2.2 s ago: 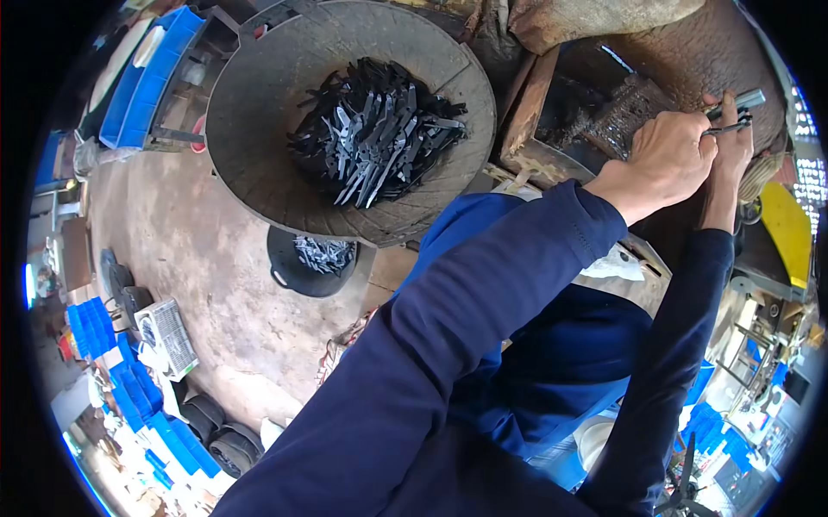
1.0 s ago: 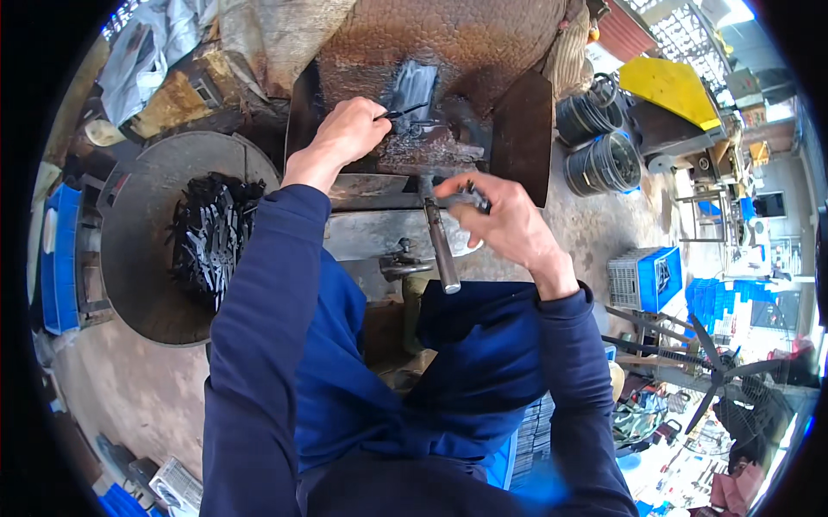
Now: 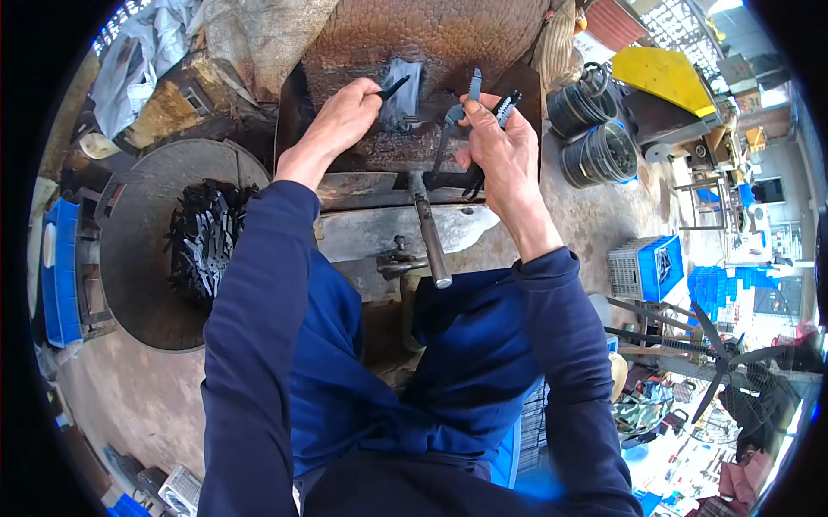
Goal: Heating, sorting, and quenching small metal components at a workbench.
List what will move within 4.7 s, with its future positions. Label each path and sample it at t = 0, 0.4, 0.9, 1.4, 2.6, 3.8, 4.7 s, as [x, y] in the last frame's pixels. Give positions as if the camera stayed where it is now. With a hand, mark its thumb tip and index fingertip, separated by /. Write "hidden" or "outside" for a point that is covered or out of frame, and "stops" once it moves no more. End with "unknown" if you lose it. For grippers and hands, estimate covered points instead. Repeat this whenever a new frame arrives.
metal lever handle with clamp jig: [430, 235] [430, 235] [430, 235] [430, 238] [460, 7] [453, 16] [448, 15]
bundle of dark plier halves: [490, 140] [497, 140] [501, 177] [447, 245] [487, 9] [481, 7] [477, 8]
dark steel plier half: [384, 94] [384, 115] [393, 117] hidden hidden hidden hidden
dark steel plier half: [454, 116] [459, 124] [494, 137] hidden hidden hidden hidden
left hand: [376, 98]/[379, 96] [370, 122]/[387, 116] [370, 109]/[371, 103] [353, 106]/[345, 106] [428, 67]/[423, 71] [244, 272]/[221, 263] [217, 265]/[217, 263]
right hand: [470, 100]/[464, 101] [480, 103]/[468, 109] [518, 111]/[499, 116] [447, 249]/[417, 224] [448, 4]/[450, 12] [446, 2]/[448, 8] outside/[438, 8]

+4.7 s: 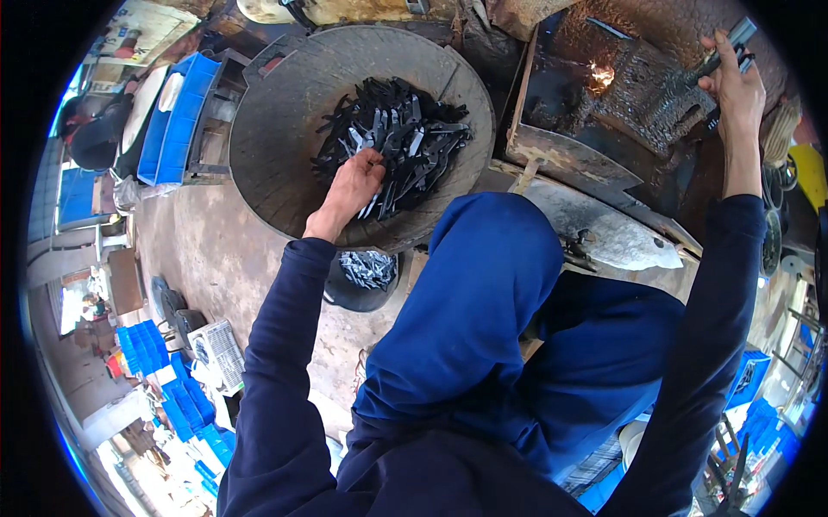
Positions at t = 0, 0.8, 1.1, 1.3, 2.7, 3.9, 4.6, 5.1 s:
small handful of dark plier halves: hidden [378, 161] [390, 165] [395, 163] [404, 156] [663, 46] [717, 71] [722, 79]
left hand: [379, 168]/[378, 165] [381, 165]/[381, 166] [390, 171]/[395, 166] [395, 173]/[399, 159] [407, 162]/[408, 148] [661, 81]/[655, 67] [706, 87]/[699, 100] [711, 99]/[699, 93]
right hand: [717, 31]/[706, 36] [718, 31]/[704, 35] [717, 30]/[704, 35] [718, 31]/[704, 36] [719, 31]/[724, 35] [712, 35]/[708, 40] stops

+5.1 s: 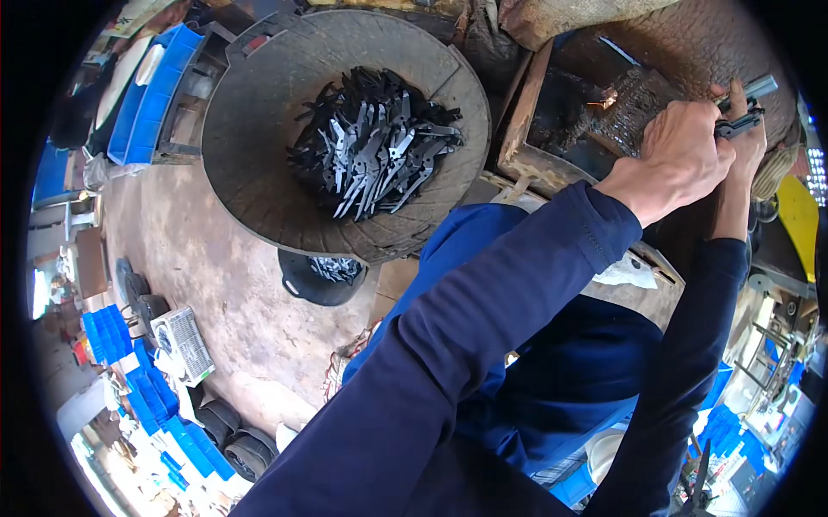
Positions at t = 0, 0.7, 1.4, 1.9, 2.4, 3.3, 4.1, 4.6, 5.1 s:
metal lever handle with clamp jig: [740, 96] [741, 99] [748, 105] [671, 283] [630, 287] stops
bundle of dark plier halves: [754, 110] [757, 111] [751, 127] [678, 272] [672, 257] [716, 228] [711, 255] [707, 258] [704, 257]
dark steel plier half: hidden hidden hidden hidden [636, 152] [696, 170] [705, 199] [710, 204] [715, 214]
small handful of dark plier halves: [731, 127] [732, 128] [736, 118] [698, 102] [637, 131] [705, 147] [645, 139] stops
left hand: [716, 144]/[704, 135] [717, 146]/[705, 143] [731, 130]/[712, 121] [696, 121]/[673, 115] [630, 134]/[622, 121] [703, 164]/[688, 172] [614, 129]/[614, 121] [623, 132]/[624, 123] [636, 134]/[627, 124]
right hand: [729, 84]/[719, 84] [730, 83]/[720, 88] [734, 96]/[728, 97] [640, 268]/[661, 245] [657, 264]/[652, 243] [725, 188]/[716, 176] [749, 212]/[731, 203] [752, 219]/[736, 210] [753, 224]/[738, 212]

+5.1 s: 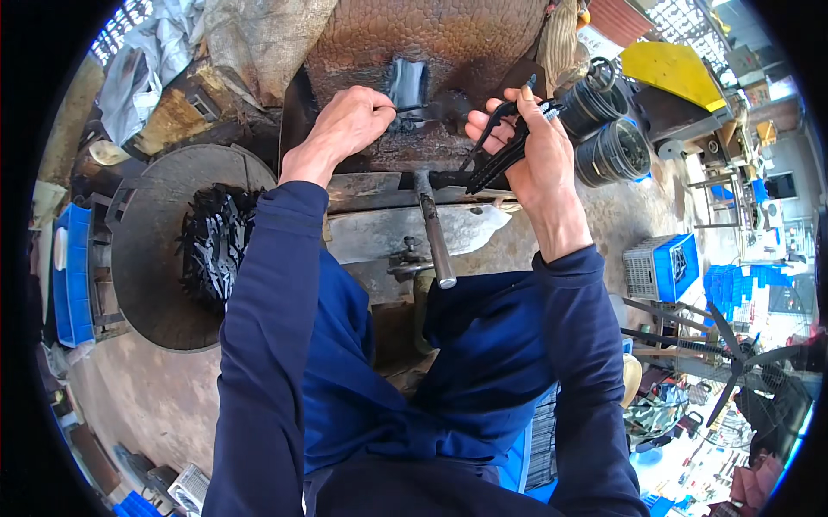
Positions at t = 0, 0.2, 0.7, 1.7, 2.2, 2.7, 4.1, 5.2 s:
bundle of dark plier halves: [505, 156] [508, 156] [506, 154] [506, 156] [504, 156] [498, 157] [493, 156] [457, 253]
small handful of dark plier halves: [400, 109] [397, 105] [388, 100] [394, 100] [395, 101] [396, 101] [399, 104] [364, 89]
left hand: [386, 112]/[384, 109] [385, 110]/[384, 109] [375, 105]/[374, 104] [379, 103]/[376, 102] [379, 104]/[376, 104] [381, 107]/[380, 108] [386, 107]/[384, 107] [355, 98]/[350, 101]
right hand: [529, 89]/[509, 94] [537, 90]/[516, 96] [533, 92]/[509, 97] [530, 93]/[506, 98] [525, 92]/[502, 96] [514, 91]/[492, 97] [501, 92]/[482, 100] [467, 266]/[428, 231]

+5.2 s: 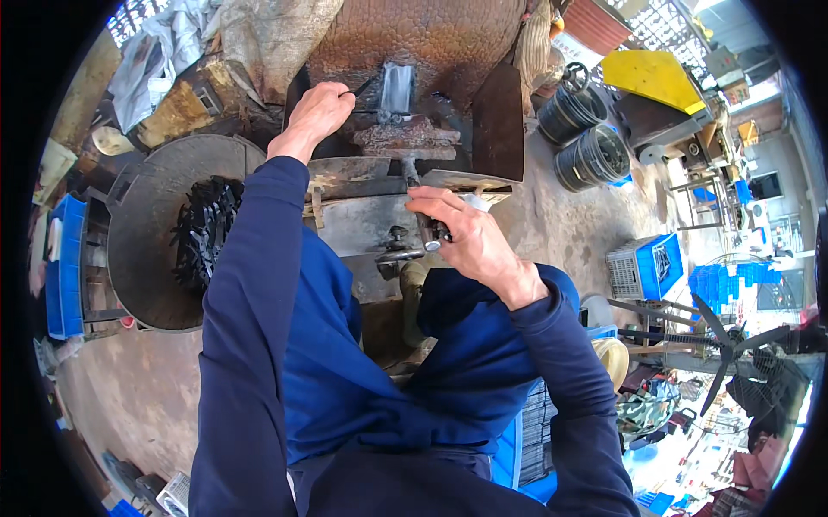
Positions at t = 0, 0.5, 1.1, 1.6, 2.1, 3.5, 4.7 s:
metal lever handle with clamp jig: [423, 215] [437, 189] [446, 34] [437, 21] [437, 22] [431, 37] [425, 40]
bundle of dark plier halves: [441, 230] [456, 194] [468, 43] [462, 15] [459, 16] hidden hidden
small handful of dark plier halves: [358, 89] [352, 56] [368, 53] [390, 55] [392, 54] [413, 70] [405, 66]
left hand: [350, 96]/[344, 100] [348, 68]/[347, 71] [366, 59]/[363, 67] [384, 63]/[380, 70] [385, 68]/[382, 67] [402, 84]/[399, 81] [395, 73]/[385, 78]
right hand: [451, 243]/[415, 209] [426, 201]/[420, 172] [427, 36]/[439, 36] [427, 10]/[431, 19] [428, 7]/[426, 17] [424, 10]/[429, 18] [421, 13]/[429, 22]

